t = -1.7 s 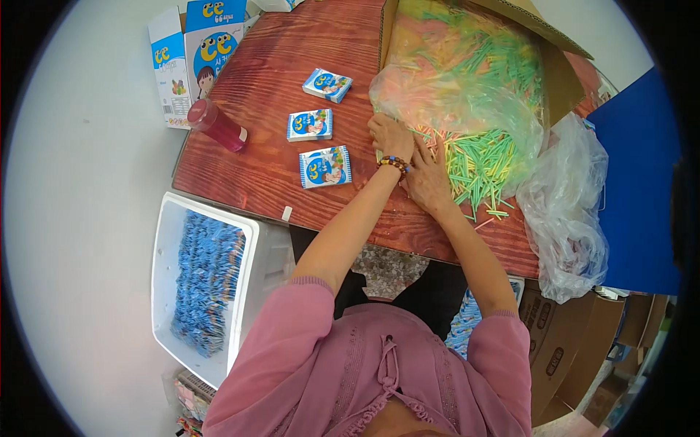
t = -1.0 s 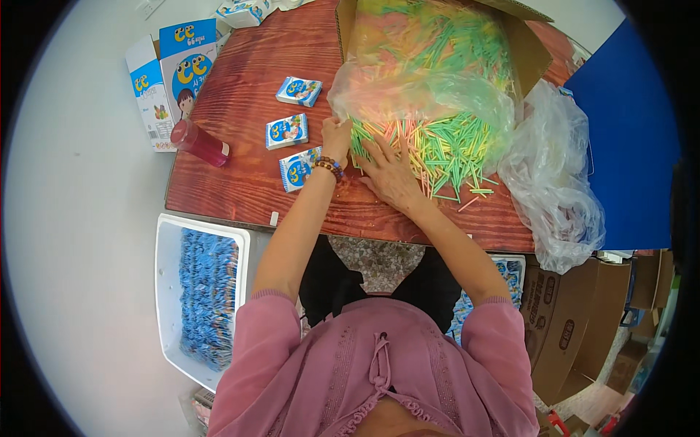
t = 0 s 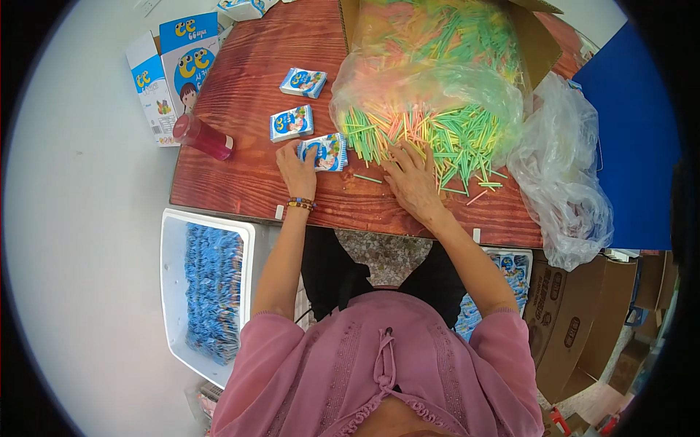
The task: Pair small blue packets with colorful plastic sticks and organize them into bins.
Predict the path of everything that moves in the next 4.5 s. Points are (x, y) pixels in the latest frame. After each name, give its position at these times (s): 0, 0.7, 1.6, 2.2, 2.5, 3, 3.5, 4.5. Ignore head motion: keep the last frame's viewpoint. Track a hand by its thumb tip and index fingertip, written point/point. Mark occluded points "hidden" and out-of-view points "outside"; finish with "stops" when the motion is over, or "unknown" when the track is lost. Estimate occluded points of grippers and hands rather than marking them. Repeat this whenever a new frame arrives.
small blue and white packet: (323, 153) (312, 158) (369, 208) (374, 209) (376, 208) (360, 201) stops
left hand: (313, 146)/(297, 142) (296, 152)/(297, 155) (362, 203)/(367, 202) (358, 197)/(367, 198) (357, 197)/(366, 199) (342, 194)/(351, 197) stops
right hand: (391, 178)/(385, 163) (379, 192)/(378, 176) (390, 201)/(395, 207) (387, 227)/(379, 214) (402, 225)/(395, 217) (454, 133)/(459, 123) (451, 125)/(452, 121) (427, 144)/(425, 148)

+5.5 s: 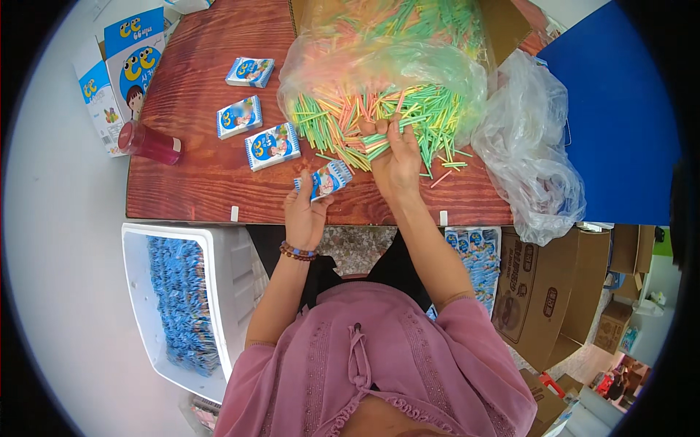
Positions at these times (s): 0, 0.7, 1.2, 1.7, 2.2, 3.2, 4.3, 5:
small blue and white packet: (325, 180) (336, 179) (333, 177) (342, 177) (337, 176) (336, 166) (233, 136) (232, 137)
bunch of mostly green sticks: (378, 143) (383, 160) (378, 159) (369, 154) (362, 153) hidden hidden hidden
left hand: (303, 174)/(316, 177) (319, 171)/(336, 174) (312, 170)/(330, 168) (323, 168)/(339, 166) (316, 169)/(336, 163) (299, 170)/(320, 153) (234, 133)/(219, 137) (264, 161)/(255, 164)
right hand: (396, 123)/(393, 119) (373, 151)/(371, 152) (374, 155)/(364, 149) (363, 150)/(347, 144) (364, 152)/(341, 140) (359, 167)/(354, 163) (343, 190)/(338, 194) (338, 186)/(336, 189)

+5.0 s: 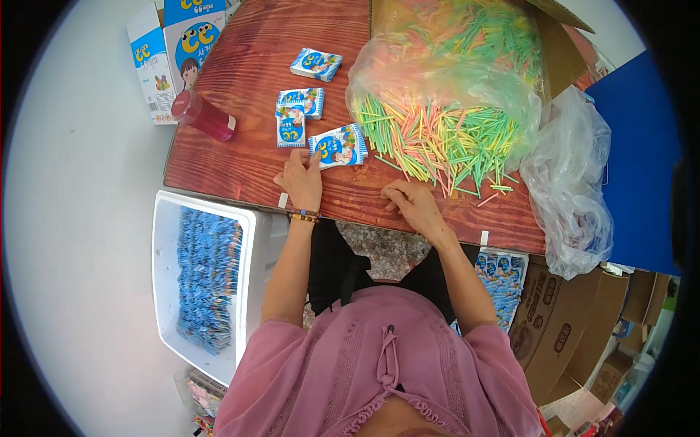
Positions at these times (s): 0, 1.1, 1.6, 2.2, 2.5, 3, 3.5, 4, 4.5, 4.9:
small blue and white packet: (335, 147) (377, 194) (380, 195) (385, 199) (381, 194) (372, 188) (369, 187) (368, 186) (373, 178) (393, 163)
bunch of yellow and pink sticks: hidden hidden hidden hidden hidden hidden hidden (431, 138) (470, 119) (446, 137)
left hand: (318, 155)/(308, 156) (366, 191)/(369, 186) (365, 189)/(370, 186) (367, 191)/(371, 190) (353, 185)/(362, 188) (350, 182)/(359, 187) (348, 181)/(356, 183) (346, 181)/(354, 181) (349, 173)/(359, 176) (369, 160)/(379, 166)
right hand: (389, 191)/(386, 193) (389, 193)/(387, 186) (392, 195)/(389, 192) (394, 194)/(391, 194) (416, 194)/(413, 183) (407, 194)/(407, 178) (420, 157)/(422, 147) (430, 147)/(430, 137) (465, 113)/(461, 114) (455, 127)/(438, 129)

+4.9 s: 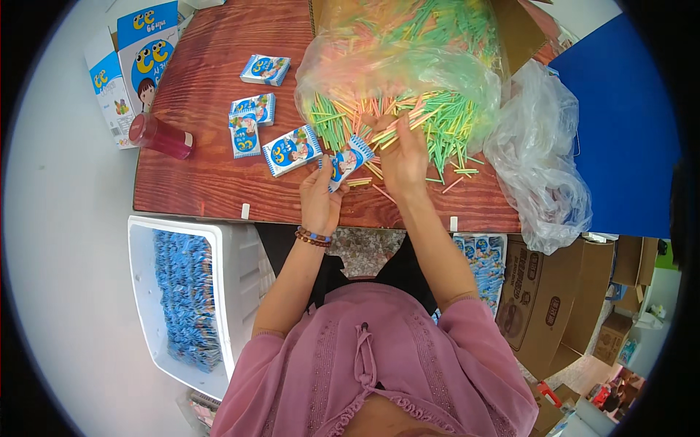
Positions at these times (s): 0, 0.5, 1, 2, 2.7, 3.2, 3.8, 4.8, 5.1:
small blue and white packet: (347, 161) (352, 162) (355, 159) (313, 171) (322, 181) (331, 173) (250, 152) (247, 145) (244, 143)
bunch of yellow and pink sticks: (399, 127) (393, 133) (371, 148) (320, 169) hidden hidden hidden hidden hidden
left hand: (324, 160)/(335, 164) (331, 158)/(346, 159) (332, 154)/(347, 151) (292, 171)/(306, 161) (307, 175)/(324, 166) (311, 175)/(327, 160) (248, 155)/(251, 151) (286, 146)/(274, 137) (284, 151)/(278, 145)
right hand: (407, 116)/(390, 120) (395, 127)/(381, 121) (389, 133)/(371, 123) (384, 187)/(385, 181) (353, 173)/(351, 163) (344, 175)/(342, 164) (364, 173)/(359, 165) (363, 194)/(358, 189) (335, 163)/(333, 157)

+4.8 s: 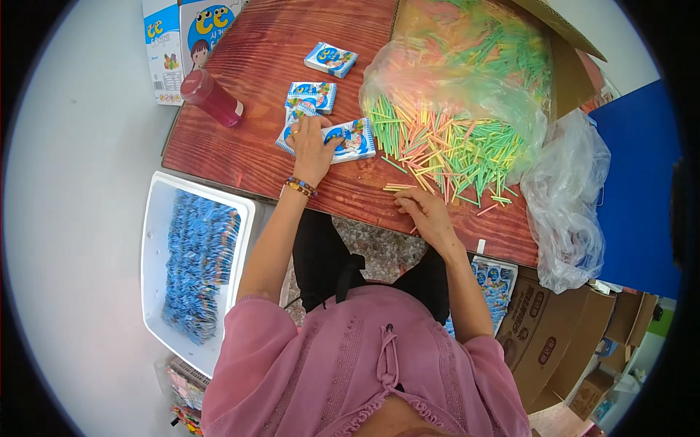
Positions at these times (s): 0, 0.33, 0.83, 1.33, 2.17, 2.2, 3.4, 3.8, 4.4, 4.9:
small blue and white packet: (349, 140) (352, 140) (369, 136) (353, 153) (369, 189) (370, 191) (374, 198) stops
left hand: (338, 138)/(328, 126) (336, 142)/(332, 135) (298, 146)/(285, 125) (305, 128)/(284, 116) (358, 182)/(361, 178) (357, 183)/(361, 179) (358, 188)/(365, 190) stops
right hand: (404, 200)/(399, 195) (385, 164)/(384, 159) (392, 143)/(392, 144) (373, 153)/(373, 155) (385, 185)/(382, 186) (386, 186)/(382, 187) (447, 144)/(462, 148) (437, 141)/(457, 141) (451, 145)/(455, 143) (438, 138)/(448, 138)

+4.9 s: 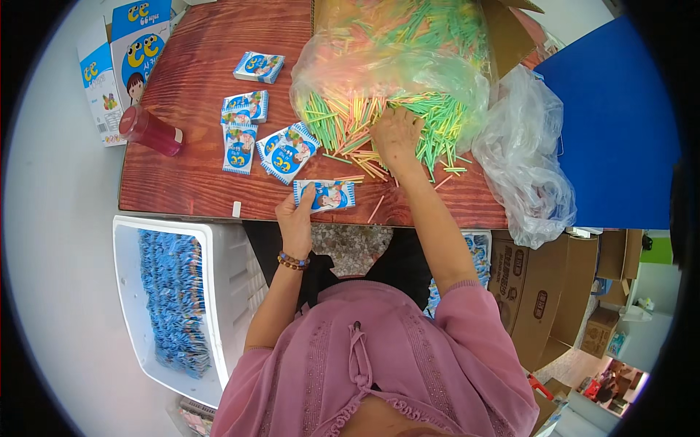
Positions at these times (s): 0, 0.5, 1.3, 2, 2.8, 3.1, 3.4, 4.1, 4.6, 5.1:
small blue and white packet: (325, 194) (325, 195) (326, 194) (326, 194) (321, 190) (337, 160) (344, 155) (345, 152) stops
bunch of yellow and orange sticks: hidden hidden hidden hidden (392, 132) (406, 122) (400, 128) (382, 136) (374, 135) (363, 136)
left hand: (309, 189)/(316, 189) (309, 189)/(316, 189) (311, 189)/(318, 189) (311, 189)/(317, 188) (303, 184)/(312, 186) (317, 157)/(330, 159) (322, 152)/(334, 155) (327, 150)/(342, 146) (327, 146)/(337, 142) (322, 148)/(334, 145)
right hand: (380, 123)/(389, 120) (389, 121)/(391, 119) (379, 118)/(390, 117) (392, 123)/(395, 122) (382, 123)/(382, 120) (416, 110)/(406, 106) (411, 123)/(397, 117) (376, 135)/(365, 126) (388, 119)/(363, 107) (382, 124)/(362, 105)

